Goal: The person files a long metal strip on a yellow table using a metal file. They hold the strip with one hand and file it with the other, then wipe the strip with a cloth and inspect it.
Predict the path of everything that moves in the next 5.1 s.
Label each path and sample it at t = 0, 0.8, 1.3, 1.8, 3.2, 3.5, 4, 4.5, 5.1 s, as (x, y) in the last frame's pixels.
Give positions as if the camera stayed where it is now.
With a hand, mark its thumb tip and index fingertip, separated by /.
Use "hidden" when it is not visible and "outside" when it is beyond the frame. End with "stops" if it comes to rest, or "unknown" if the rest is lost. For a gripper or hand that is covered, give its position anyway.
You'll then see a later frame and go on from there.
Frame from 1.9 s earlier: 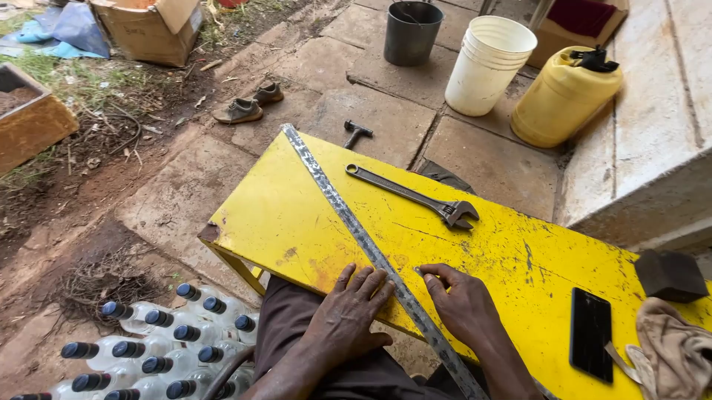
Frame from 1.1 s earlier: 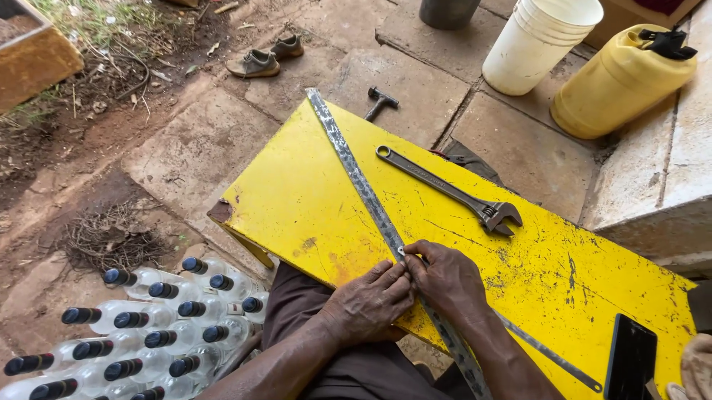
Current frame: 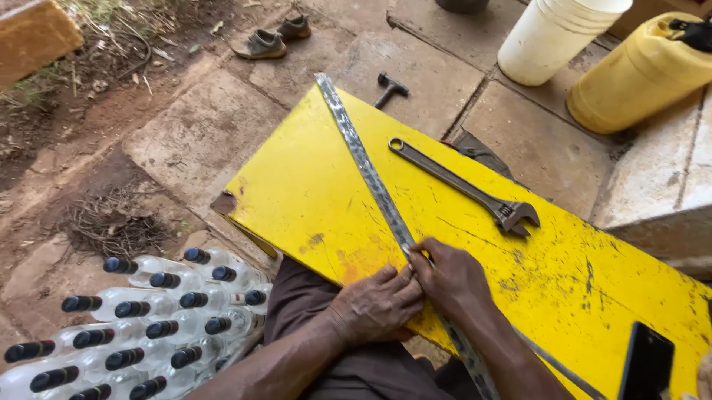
thin hacksaw blade used as a file: (525, 339) (541, 355) (526, 338) (510, 321) (515, 327) (535, 352) (522, 336) (512, 322) (512, 328)
right hand: (411, 254)/(411, 253) (414, 252)/(414, 252) (410, 247)/(409, 249) (402, 237)/(404, 236) (406, 241)/(407, 243) stops

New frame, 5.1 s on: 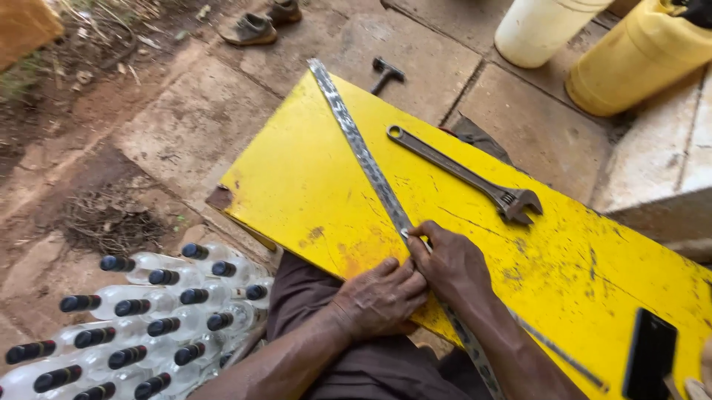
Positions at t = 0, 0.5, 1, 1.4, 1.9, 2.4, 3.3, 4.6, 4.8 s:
long mottled metal strip: (400, 222) (395, 210) (395, 210) (390, 203) (392, 203) (387, 196) stops
thin hacksaw blade used as a file: (518, 320) (507, 304) (513, 303) (507, 300) (523, 320) (494, 286) (488, 279) (518, 304) (527, 312)
right hand: (411, 237)/(413, 236) (402, 220)/(405, 218) (404, 219)/(409, 220) (396, 212)/(400, 209) (396, 213)/(402, 213) (389, 209)/(396, 206) (389, 203)/(394, 202) (397, 202)/(402, 202) (395, 190)/(400, 191)

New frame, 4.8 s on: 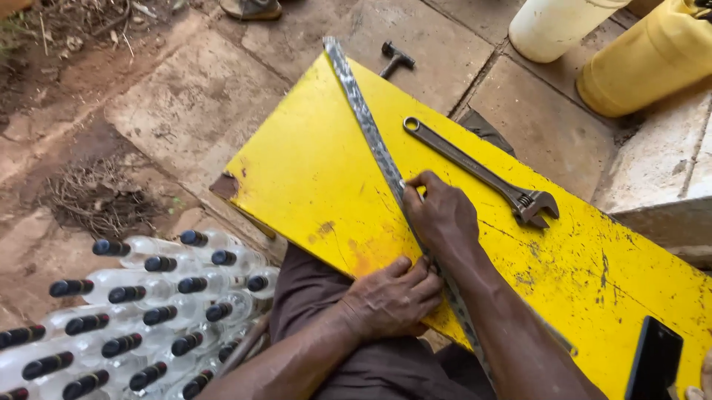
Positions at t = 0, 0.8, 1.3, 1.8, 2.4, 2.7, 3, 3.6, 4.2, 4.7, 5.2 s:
long mottled metal strip: (398, 193) (400, 200) (399, 196) (394, 186) (388, 172) (388, 174) (389, 169) (385, 163) (385, 160) (418, 236) (410, 244)
thin hacksaw blade used as a file: (540, 320) (521, 294) (520, 290) (529, 298) (499, 254) (499, 261) (506, 262) (501, 248) (505, 249) (510, 249) (581, 297)
left hand: (436, 322)/(442, 290) (434, 325)/(443, 288) (433, 326)/(443, 288) (438, 321)/(444, 290) (437, 319)/(441, 293) (439, 314)/(441, 293) (440, 313)/(441, 293) (440, 315)/(442, 291) (435, 326)/(453, 281) (446, 353)/(455, 290) (463, 344)/(467, 298)
right hand: (408, 187)/(411, 187) (410, 190)/(414, 190) (406, 186)/(411, 186) (401, 185)/(406, 183) (392, 173)/(400, 174) (392, 179)/(398, 181) (391, 174)/(397, 176) (388, 165)/(396, 165) (393, 160)/(393, 156) (515, 270)/(505, 252) (587, 323)/(582, 293)

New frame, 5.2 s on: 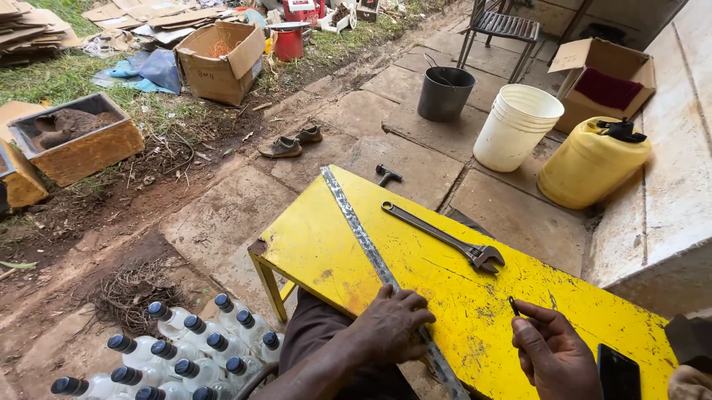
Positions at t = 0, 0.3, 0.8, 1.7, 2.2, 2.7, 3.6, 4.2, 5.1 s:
long mottled metal strip: (387, 277) (390, 285) (403, 285) (402, 310) (396, 301) (387, 292) (386, 292) (384, 288) (382, 282)
thin hacksaw blade used as a file: (513, 304) (510, 299) (505, 273) (461, 293) (526, 379) (492, 340) (493, 337) (490, 337) (510, 357)
left hand: (432, 351)/(436, 320) (427, 356)/(437, 344) (440, 348)/(447, 332) outside/(462, 384) (405, 361)/(409, 313) (415, 349)/(420, 321) (419, 345)/(420, 318) (422, 348)/(423, 318) (419, 342)/(421, 319)
right hand: (519, 322)/(515, 304) (514, 316)/(512, 298) (510, 288)/(503, 272) (466, 305)/(457, 294) (407, 285)/(402, 283) (397, 297)/(395, 296) (394, 295)/(393, 298) (386, 291)/(389, 294) (386, 286)/(386, 289)

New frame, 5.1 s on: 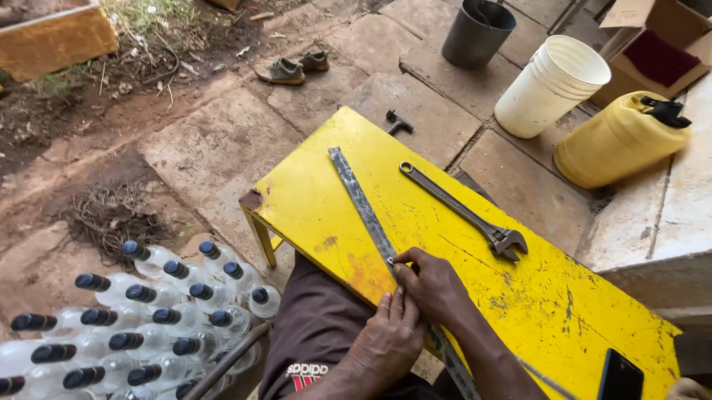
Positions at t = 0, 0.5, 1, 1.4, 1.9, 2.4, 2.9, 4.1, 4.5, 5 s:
long mottled metal strip: (388, 256) (403, 273) (386, 253) (386, 254) (385, 254) (389, 258) (385, 252) (379, 239) stops
thin hacksaw blade used as a file: (527, 367) (417, 277) (396, 264) (391, 264) (390, 256) (399, 270) (393, 256) (384, 242) (389, 250) (383, 239)
left hand: (421, 326)/(427, 302) (395, 296)/(399, 252) (360, 306)/(379, 230) (358, 306)/(375, 231) stops
right hand: (396, 265)/(394, 266) (423, 289)/(416, 288) (402, 282)/(399, 272) (399, 278)/(396, 266) (396, 267)/(393, 256) (408, 284)/(402, 274) (404, 274)/(398, 266) (394, 256)/(389, 248) (395, 263)/(391, 256) (389, 250)/(386, 243)

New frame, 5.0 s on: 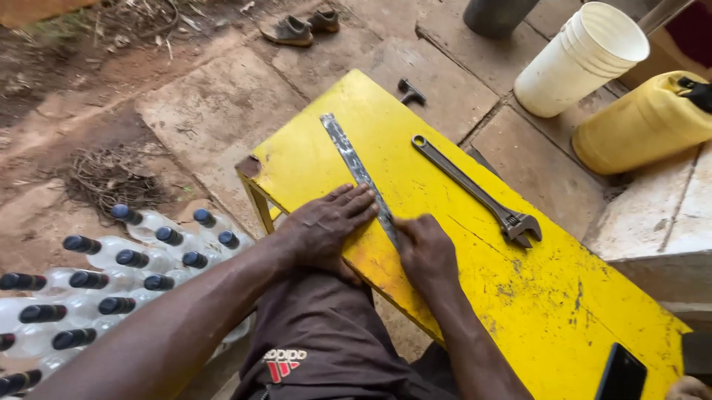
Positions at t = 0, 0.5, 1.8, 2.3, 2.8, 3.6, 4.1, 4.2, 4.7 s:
thin hacksaw blade used as a file: (392, 219) (397, 238) (387, 218) (387, 204) (387, 207) (389, 224) (383, 217) (387, 224) (391, 222)
right hand: (397, 232)/(394, 223) (405, 252)/(399, 242) (398, 233)/(392, 224) (397, 218)/(391, 209) (399, 219)/(392, 210) (397, 239)/(393, 232) (394, 231)/(389, 222) (397, 240)/(391, 231) (399, 235)/(395, 227)

